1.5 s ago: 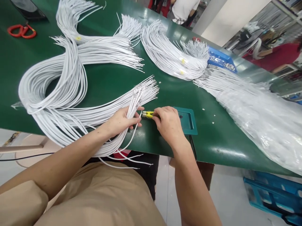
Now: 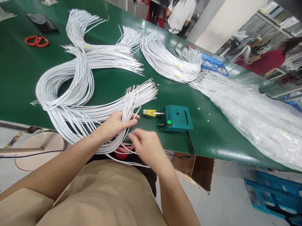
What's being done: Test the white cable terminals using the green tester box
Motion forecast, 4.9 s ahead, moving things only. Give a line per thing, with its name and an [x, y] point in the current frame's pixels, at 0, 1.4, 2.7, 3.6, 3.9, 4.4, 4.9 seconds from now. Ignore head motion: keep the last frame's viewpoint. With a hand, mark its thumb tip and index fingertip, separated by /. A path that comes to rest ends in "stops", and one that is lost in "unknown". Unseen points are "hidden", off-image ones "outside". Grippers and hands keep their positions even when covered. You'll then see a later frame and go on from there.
bunch of white cables: [126, 118] [123, 120] [127, 117] [130, 115] [131, 112] [133, 110] [134, 111]
left hand: [139, 121]/[138, 118] [137, 123]/[133, 124] [140, 121]/[143, 111] [143, 118]/[145, 110] [142, 114]/[143, 108] [144, 113]/[144, 106] [144, 115]/[143, 109]
right hand: [131, 136]/[132, 144] [141, 116]/[137, 117] [144, 118]/[140, 123] [143, 116]/[142, 118] [145, 113]/[144, 116] [156, 114]/[154, 115] [155, 111]/[154, 107]

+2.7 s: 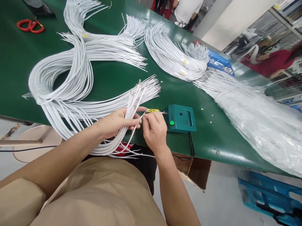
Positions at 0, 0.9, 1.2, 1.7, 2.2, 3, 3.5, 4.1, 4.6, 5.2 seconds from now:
bunch of white cables: [128, 116] [131, 114] [132, 111] [135, 108] [136, 109] [127, 115] [122, 114] [122, 117] stops
left hand: [142, 121]/[146, 110] [145, 119]/[147, 109] [145, 114]/[145, 107] [147, 113]/[146, 105] [146, 114]/[145, 107] [140, 121]/[139, 116] [135, 117]/[136, 112] [135, 124]/[129, 120] [136, 126]/[130, 122] [136, 126]/[130, 123]
right hand: [146, 118]/[141, 122] [145, 115]/[144, 118] [148, 113]/[146, 115] [159, 114]/[156, 115] [158, 111]/[157, 106] [136, 130]/[135, 137] [132, 118]/[135, 125] [128, 120]/[134, 118] [139, 120]/[136, 120] [142, 117]/[138, 116]

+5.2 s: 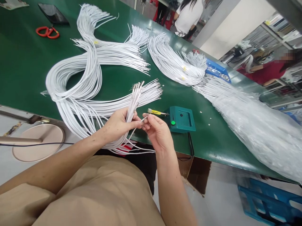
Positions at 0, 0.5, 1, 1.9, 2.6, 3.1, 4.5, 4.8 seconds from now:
bunch of white cables: [129, 117] [133, 115] [139, 110] [141, 109] [140, 109] [139, 109] [130, 116] [129, 117]
left hand: [142, 123]/[137, 121] [144, 120]/[144, 110] [150, 115]/[149, 107] [151, 115]/[150, 107] [149, 113]/[148, 107] [149, 114]/[147, 109] [144, 121]/[139, 119] [143, 122]/[137, 120]
right hand: [149, 115]/[144, 114] [147, 116]/[144, 117] [161, 110]/[159, 106] [155, 108]/[153, 110] [163, 111]/[158, 112] [163, 110]/[159, 107] [143, 115]/[144, 116] [148, 114]/[144, 118]

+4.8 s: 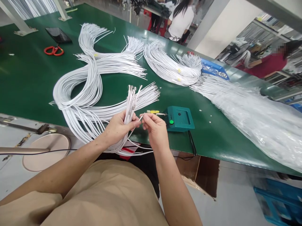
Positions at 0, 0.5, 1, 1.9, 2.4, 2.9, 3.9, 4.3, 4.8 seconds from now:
bunch of white cables: [128, 118] [128, 120] [129, 119] [138, 113] [139, 113] [134, 113] [126, 119] [128, 121] [128, 122]
left hand: [141, 122]/[136, 121] [142, 123]/[135, 124] [142, 122]/[139, 117] [150, 115]/[148, 108] [149, 117]/[148, 109] [145, 117]/[143, 111] [139, 120]/[138, 119] [142, 123]/[133, 123] [143, 124]/[134, 126]
right hand: [144, 115]/[142, 118] [145, 110]/[142, 117] [146, 114]/[143, 116] [158, 115]/[156, 113] [158, 113]/[155, 109] [137, 130]/[136, 134] [143, 117]/[144, 121] [146, 117]/[142, 119] [148, 114]/[142, 118]

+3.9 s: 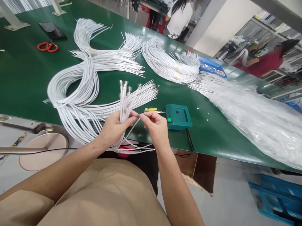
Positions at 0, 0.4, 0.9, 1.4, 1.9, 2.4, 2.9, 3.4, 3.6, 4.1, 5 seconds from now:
bunch of white cables: [124, 117] [126, 119] [126, 120] [127, 118] [134, 111] [136, 110] [136, 111] [128, 114] [129, 119] [127, 120] [124, 122]
left hand: [137, 118]/[136, 117] [140, 121]/[130, 121] [141, 122]/[131, 124] [141, 120]/[139, 113] [145, 114]/[145, 108] [147, 112]/[145, 107] [146, 114]/[145, 109] [140, 112]/[140, 114] [140, 120]/[141, 121] [140, 120]/[140, 115] [138, 124]/[138, 125]
right hand: [141, 115]/[142, 119] [143, 115]/[140, 117] [145, 112]/[140, 116] [143, 116]/[140, 117] [157, 111]/[155, 108] [157, 112]/[155, 111] [157, 108]/[156, 107] [128, 142]/[129, 145] [143, 116]/[142, 119] [137, 114]/[138, 119] [142, 108]/[138, 115]

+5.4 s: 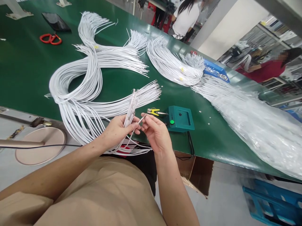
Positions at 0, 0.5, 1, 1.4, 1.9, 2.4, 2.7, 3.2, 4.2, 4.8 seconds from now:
bunch of white cables: [127, 122] [127, 121] [127, 119] [131, 114] [137, 110] [139, 112] [139, 110] [130, 115] [127, 123] [126, 123]
left hand: [142, 123]/[141, 123] [142, 123]/[139, 122] [140, 122]/[137, 119] [144, 118]/[143, 109] [149, 113]/[147, 107] [148, 114]/[148, 109] [149, 114]/[147, 107] [143, 117]/[142, 114] [142, 126]/[141, 115] [141, 125]/[142, 113]
right hand: [146, 117]/[143, 114] [146, 116]/[144, 115] [149, 114]/[145, 113] [144, 116]/[141, 120] [160, 113]/[157, 111] [161, 111]/[157, 110] [149, 119]/[145, 120] [135, 144]/[132, 147] [150, 113]/[142, 117] [145, 119]/[141, 120]

